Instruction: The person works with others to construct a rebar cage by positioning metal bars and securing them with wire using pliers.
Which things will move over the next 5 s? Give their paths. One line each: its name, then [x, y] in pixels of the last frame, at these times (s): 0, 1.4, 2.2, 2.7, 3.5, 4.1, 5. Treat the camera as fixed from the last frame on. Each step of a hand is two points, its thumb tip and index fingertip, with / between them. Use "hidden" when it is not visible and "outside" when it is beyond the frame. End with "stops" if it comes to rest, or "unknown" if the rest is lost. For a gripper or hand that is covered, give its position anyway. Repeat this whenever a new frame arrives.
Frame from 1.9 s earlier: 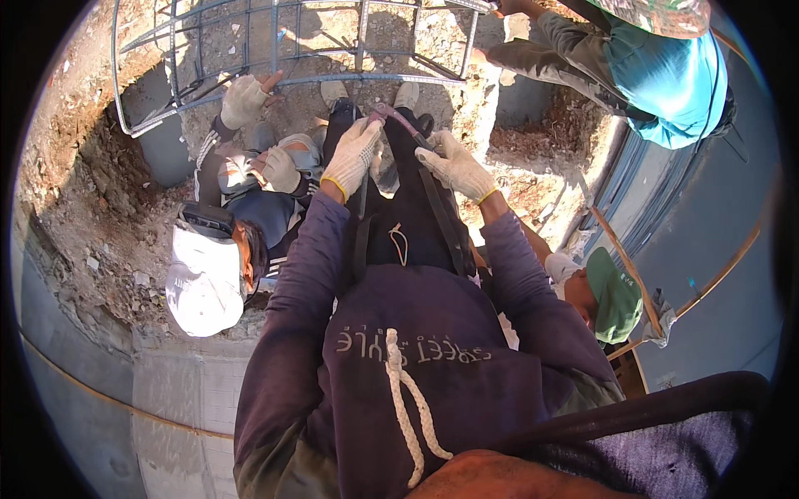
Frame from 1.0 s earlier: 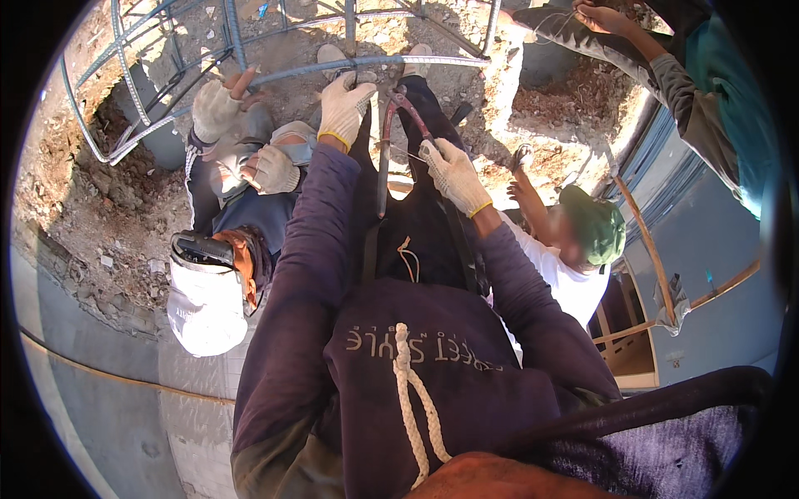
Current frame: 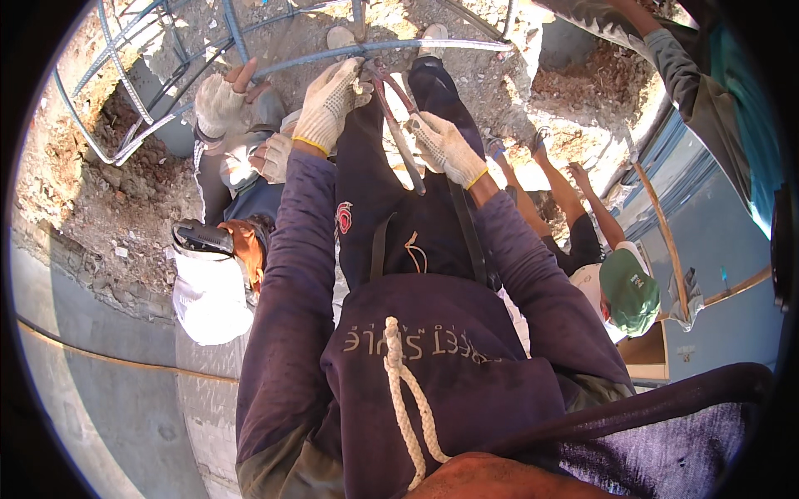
long red-handled pliers: [392, 102] [366, 88] [379, 102] [383, 100] [395, 95] [397, 91] [401, 126]
left hand: [351, 66]/[359, 61] [361, 77]/[357, 69] [368, 88]/[352, 69] [378, 85]/[360, 72] [388, 73]/[384, 71] [392, 75]/[380, 75] [402, 66]/[408, 83]
right hand: [412, 124]/[406, 129] [398, 115]/[392, 131] [379, 150]/[391, 115] [387, 156]/[405, 125] [415, 139]/[427, 101] [407, 123]/[403, 97] [385, 168]/[420, 135]

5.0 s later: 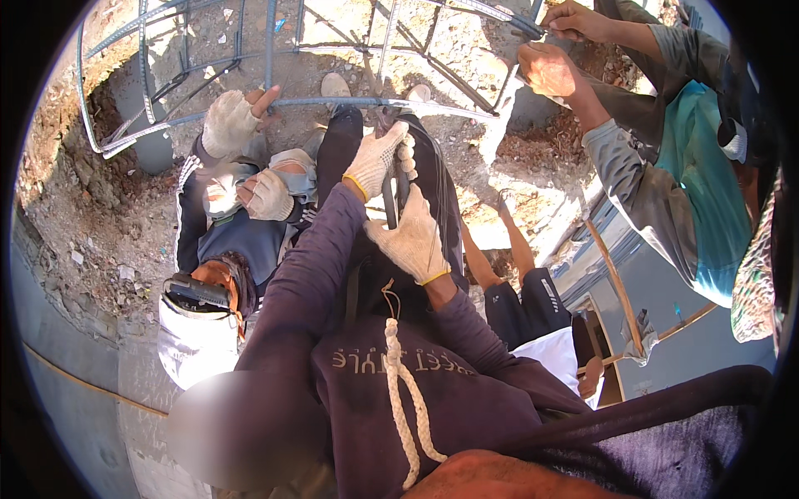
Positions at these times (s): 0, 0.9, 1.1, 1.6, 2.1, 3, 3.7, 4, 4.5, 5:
long red-handled pliers: [396, 181] [402, 161] [408, 162] [417, 155] [417, 157] [404, 166] [392, 149] [388, 164] [395, 163] [400, 172]
left hand: [405, 126]/[407, 142] [412, 126]/[414, 128] [417, 124]/[419, 126] [424, 120]/[427, 122] [414, 117]/[418, 124] [415, 133]/[409, 140] [432, 147]/[413, 145] [521, 307]/[515, 269] [406, 125]/[416, 148] [414, 123]/[414, 142]
right hand: [377, 218]/[410, 192] [427, 172]/[409, 169] [425, 169]/[411, 167] [416, 183]/[443, 156] [417, 187]/[431, 156] [410, 202]/[395, 194] [385, 203]/[400, 168] [419, 210]/[388, 196] [424, 199]/[396, 197] [387, 207]/[427, 177]

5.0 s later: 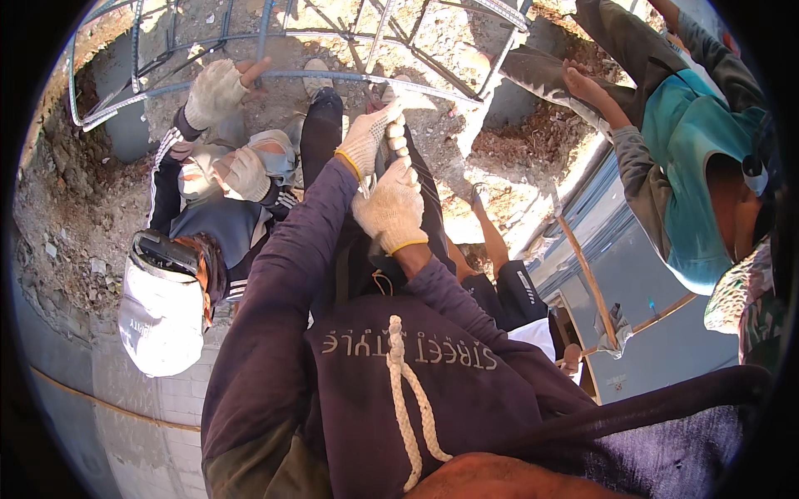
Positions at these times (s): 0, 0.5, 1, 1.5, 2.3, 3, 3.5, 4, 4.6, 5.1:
long red-handled pliers: [383, 150] [375, 156] [384, 187] [469, 279] [366, 364] [302, 382] [217, 410] [166, 343] [126, 369] [127, 394]
thin tie wire strands: hidden hidden hidden hidden [335, 380] [314, 391] [302, 408] [185, 404] [130, 386] [91, 366]
left hand: [400, 102]/[399, 121] [392, 113]/[389, 122] [396, 137]/[370, 142] [468, 241]/[447, 191] [342, 398]/[343, 387] [305, 397]/[302, 390] [297, 425]/[294, 418] [181, 410]/[178, 402] [131, 393]/[127, 384] [77, 394]/[72, 386]
right hand: [368, 185]/[410, 156] [392, 176]/[370, 184] [380, 209]/[374, 210] [464, 328]/[445, 316] [397, 377]/[372, 354] [315, 390]/[303, 375] [233, 411]/[226, 400] [178, 355]/[180, 348] [142, 376]/[135, 368] [132, 392]/[128, 388]

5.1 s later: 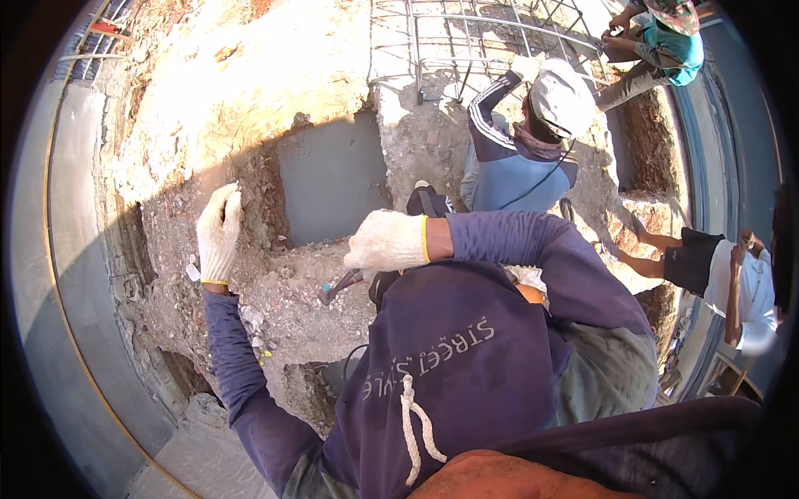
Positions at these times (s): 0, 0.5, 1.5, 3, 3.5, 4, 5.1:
thin tie wire strands: [333, 176] [337, 67] outside outside outside outside outside
left hand: [238, 197]/[236, 187] [329, 40]/[329, 45] outside unknown
right hand: [371, 271]/[369, 259] [287, 96]/[268, 84] outside outside outside outside outside

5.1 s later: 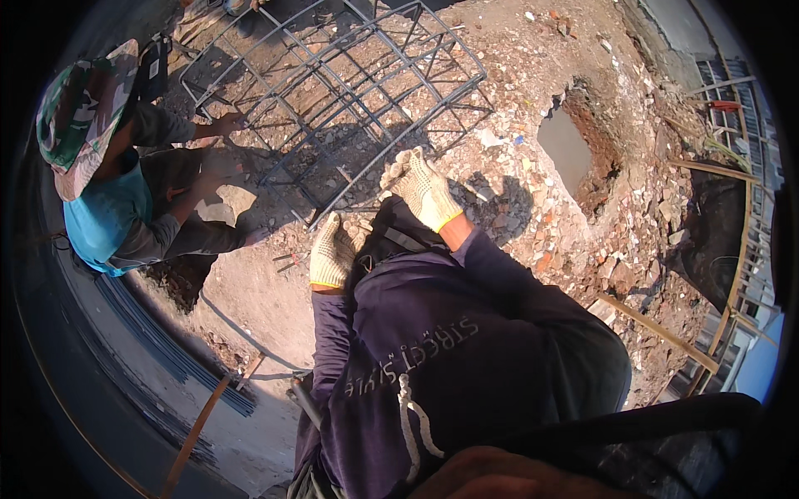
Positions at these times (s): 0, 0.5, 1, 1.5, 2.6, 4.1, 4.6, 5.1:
thin tie wire strands: [362, 207] [390, 218] [442, 216] [463, 184] [389, 254] [354, 206] [352, 208] [361, 207]
left hand: [333, 219]/[340, 216] [382, 227]/[379, 219] [424, 243]/[419, 237] [418, 229]/[413, 229] [381, 261]/[385, 258] [360, 216]/[347, 217] [353, 210]/[325, 218] [358, 214]/[353, 220]
right hand: [420, 152]/[404, 160] [431, 164]/[414, 173] [478, 166]/[472, 171] [537, 137]/[529, 136] [401, 258]/[399, 254] [356, 190]/[355, 189] [354, 190]/[354, 191] [362, 192]/[361, 192]

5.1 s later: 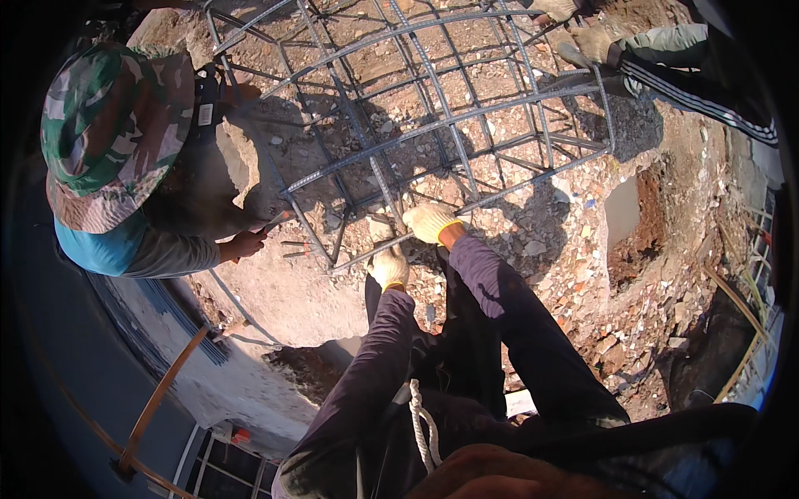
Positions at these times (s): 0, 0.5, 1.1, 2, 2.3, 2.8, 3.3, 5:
thin tie wire strands: [402, 238] [398, 237] [408, 239] [401, 247] [399, 248] [405, 250] [412, 259] [405, 263]
left hand: [396, 244]/[386, 245] [396, 246]/[395, 243] [402, 244]/[405, 242] [398, 255]/[396, 258] [399, 254]/[399, 259] [397, 250]/[398, 251] [396, 242]/[400, 241] [390, 245]/[392, 247]
right hand: [411, 225]/[409, 222] [411, 229]/[411, 221] [415, 232]/[416, 229] [399, 260]/[399, 257] [398, 269]/[392, 265] [414, 256]/[409, 257] [416, 278]/[413, 277] [422, 297]/[420, 292]

